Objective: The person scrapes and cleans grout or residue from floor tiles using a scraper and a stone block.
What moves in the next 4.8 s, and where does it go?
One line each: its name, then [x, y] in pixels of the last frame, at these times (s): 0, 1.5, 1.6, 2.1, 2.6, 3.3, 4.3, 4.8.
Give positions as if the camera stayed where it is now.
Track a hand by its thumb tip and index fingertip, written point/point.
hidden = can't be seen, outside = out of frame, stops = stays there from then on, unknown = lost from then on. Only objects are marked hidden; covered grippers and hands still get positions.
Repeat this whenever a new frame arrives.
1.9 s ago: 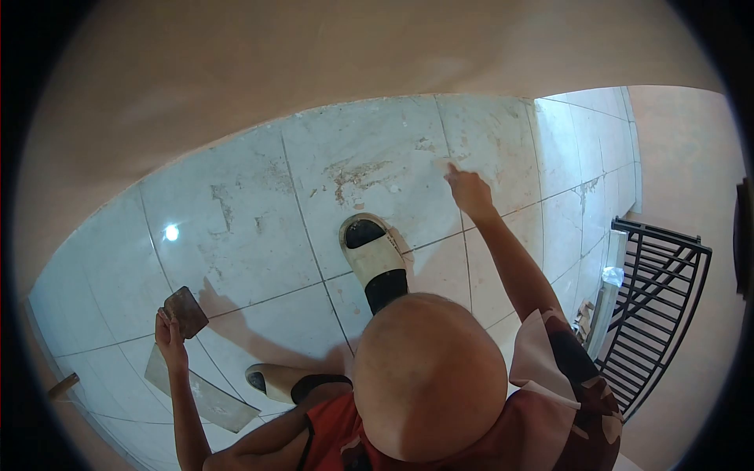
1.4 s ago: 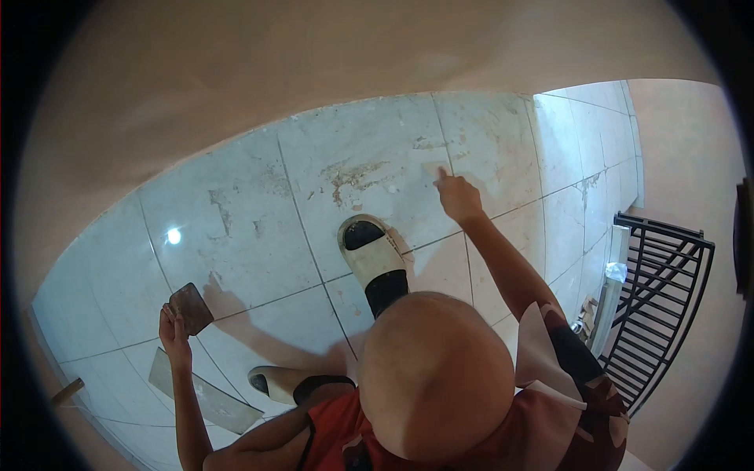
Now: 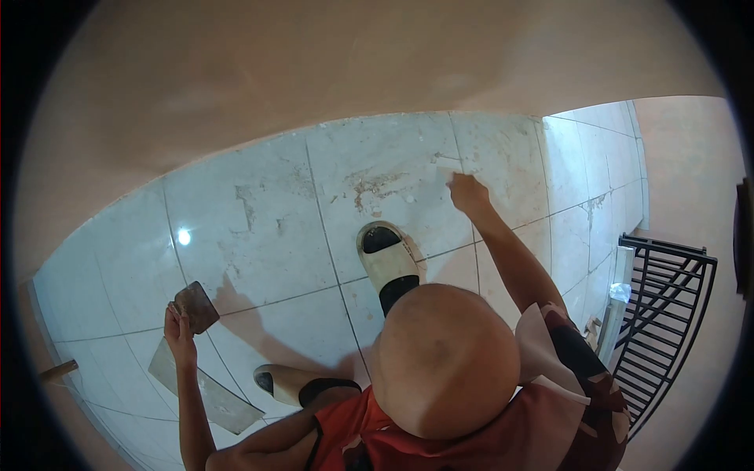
pale putty knife: [448, 172] [448, 155] [448, 154] [447, 147] [436, 164] [430, 142] stops
right hand: [449, 182]/[455, 182] [448, 162]/[454, 160] [447, 162]/[454, 161] [444, 154]/[451, 158] [437, 167]/[442, 165] [427, 150]/[434, 150] stops

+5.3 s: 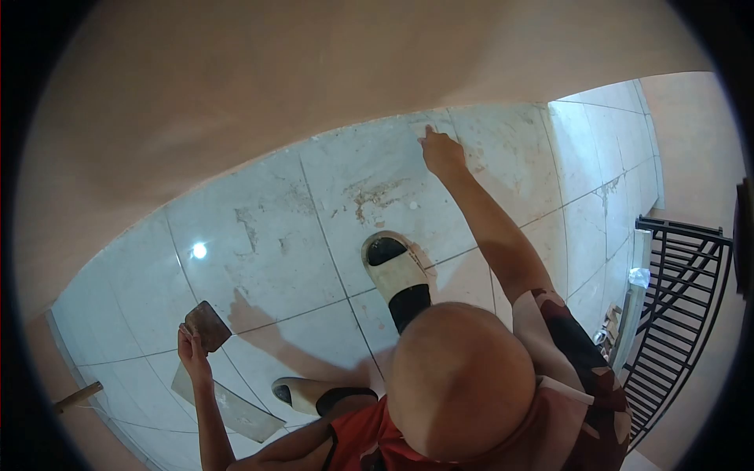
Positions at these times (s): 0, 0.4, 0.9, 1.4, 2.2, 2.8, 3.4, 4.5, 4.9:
dark rectangular block: [209, 326] [212, 328] [210, 328] [207, 328] [210, 330] [216, 332] [223, 344] [218, 344] [216, 332]
pale putty knife: [425, 128] [407, 148] [408, 145] [395, 152] [369, 154] [361, 167] [490, 136] [481, 121] [444, 126]
left hand: [191, 330]/[195, 332] [194, 332]/[198, 331] [195, 333]/[198, 331] [192, 332]/[195, 334] [195, 334]/[198, 332] [204, 337]/[207, 333] [210, 346]/[212, 352] [205, 348]/[207, 348] [203, 336]/[204, 336]
right hand: [423, 142]/[431, 143] [407, 163]/[416, 160] [406, 156]/[415, 154] [395, 164]/[402, 159] [367, 166]/[374, 155] [361, 178]/[367, 168] [485, 144]/[486, 135] [481, 129]/[483, 127] [450, 141]/[449, 131]

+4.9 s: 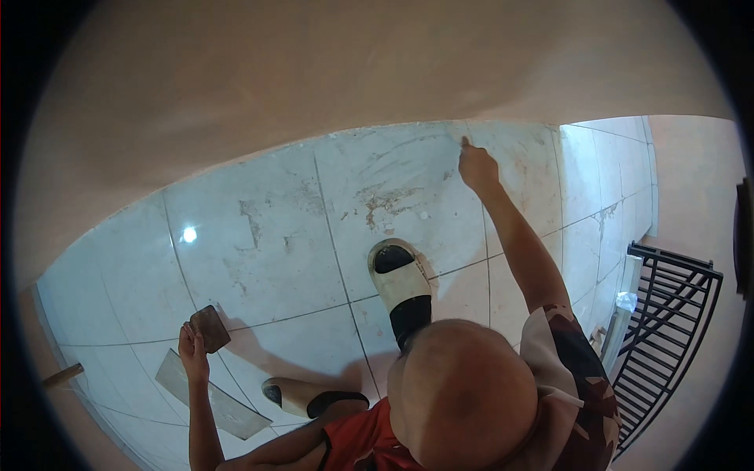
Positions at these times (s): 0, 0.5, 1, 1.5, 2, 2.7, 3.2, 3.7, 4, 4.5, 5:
dark rectangular block: [210, 329] [208, 332] [208, 329] [207, 334] [211, 325] [205, 330] [208, 333] [214, 335] [201, 335] [230, 315] [221, 317]
pale putty knife: [463, 139] [478, 132] [480, 131] [509, 134] [489, 128] [510, 138] [484, 130] [460, 177] [499, 201] stops
left hand: [196, 333]/[197, 332] [195, 337]/[195, 329] [194, 334]/[194, 327] [195, 339]/[196, 334] [198, 328]/[198, 333] [191, 334]/[193, 335] [193, 338]/[195, 332] [193, 335]/[199, 338] [186, 338]/[185, 336] [213, 321]/[212, 320] [204, 320]/[202, 327]
right hand: [468, 156]/[467, 145] [484, 144]/[485, 141] [483, 142]/[485, 143] [503, 139]/[507, 141] [489, 141]/[490, 138] [505, 145]/[508, 144] [479, 143]/[480, 140] [437, 190]/[433, 181] [468, 213]/[466, 192] [488, 146]/[496, 133] [473, 123]/[469, 117]

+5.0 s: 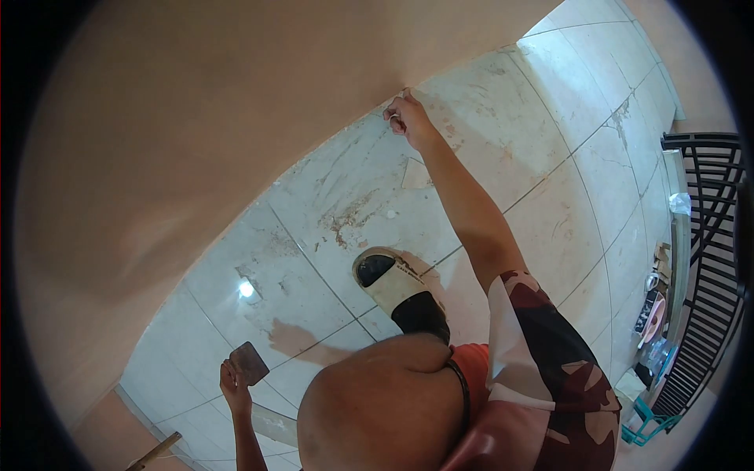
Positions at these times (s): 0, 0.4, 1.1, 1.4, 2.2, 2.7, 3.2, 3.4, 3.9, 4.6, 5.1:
dark rectangular block: [249, 363] [248, 366] [247, 367] [246, 363] [248, 379] [256, 376] [250, 373] [246, 376] stops
pale putty knife: [416, 175] [416, 175] [416, 175] [423, 189] [382, 168] [362, 191] [363, 208] [377, 196] [331, 200] [426, 114] [434, 122]
left hand: [236, 369]/[236, 374] [233, 370]/[236, 376] [234, 373]/[235, 379] [233, 370]/[234, 373] [238, 386]/[238, 387] [241, 382]/[246, 386] [238, 378]/[241, 379] [236, 382]/[239, 383] stops
right hand: [394, 98]/[393, 92] [381, 112]/[389, 98] [433, 187]/[435, 163] [446, 195]/[446, 181] [416, 160]/[414, 156] [392, 198]/[393, 187] [391, 225]/[393, 204] [407, 201]/[412, 196] [362, 215]/[357, 193] [444, 128]/[436, 112] [403, 93]/[399, 106]

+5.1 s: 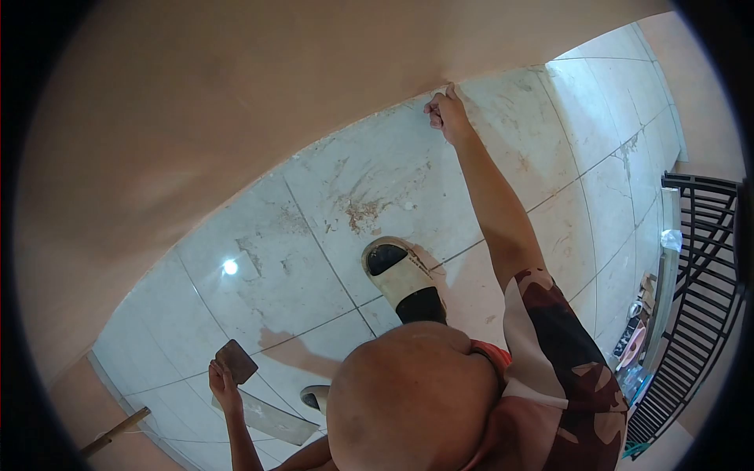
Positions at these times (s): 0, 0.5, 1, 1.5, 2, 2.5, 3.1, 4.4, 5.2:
pale putty knife: [466, 123] [471, 131] [471, 131] [471, 131] [467, 120] [487, 115] [418, 123] [300, 202] [270, 203]
left hand: [220, 366]/[227, 370] [221, 365]/[226, 370] [222, 367]/[226, 369] [222, 367]/[227, 368] [217, 368]/[224, 376] [216, 375]/[224, 382] [218, 376]/[227, 385] [223, 366]/[225, 363] [219, 361]/[222, 360]
right hand: [439, 90]/[433, 102] [436, 92]/[427, 99] [432, 100]/[441, 88] [429, 99]/[418, 100] [470, 137]/[480, 126] [487, 129]/[495, 119] [418, 145]/[418, 131] [321, 213]/[315, 193] [283, 222]/[279, 204]

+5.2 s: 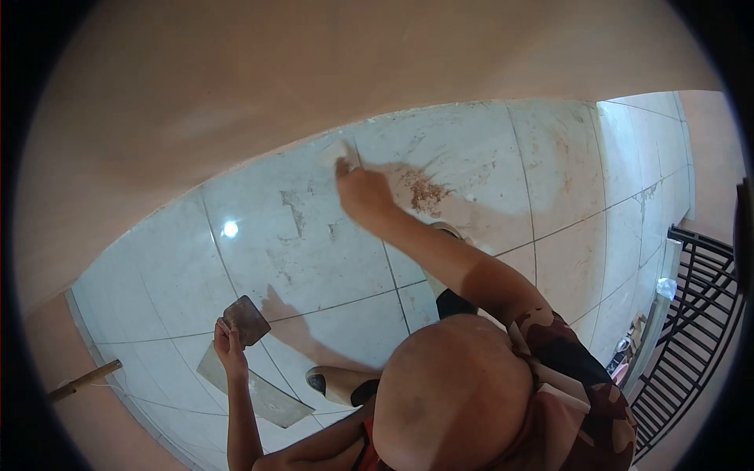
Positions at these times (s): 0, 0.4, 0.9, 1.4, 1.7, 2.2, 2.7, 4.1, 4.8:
dark rectangular block: [246, 320] [239, 329] [240, 315] [242, 325] [238, 339] [251, 331] [255, 332] [261, 343] [265, 344]
pale putty knife: [341, 159] [506, 150] [476, 185] [443, 209] [508, 192] [490, 198] [487, 198] [518, 202] [555, 186]
left hand: [230, 325]/[233, 324] [225, 335]/[228, 331] [225, 323]/[228, 319] [225, 332]/[227, 327] [223, 346]/[227, 343] [233, 338]/[237, 333] [238, 338]/[242, 337] [246, 347]/[247, 349] [249, 348]/[250, 349]
right hand: [350, 182]/[347, 163] [501, 167]/[501, 150] [496, 218]/[485, 191] [475, 218]/[459, 206] [524, 205]/[512, 194] [510, 206]/[501, 200] [510, 206]/[497, 199] [529, 216]/[518, 203] [560, 200]/[553, 182]

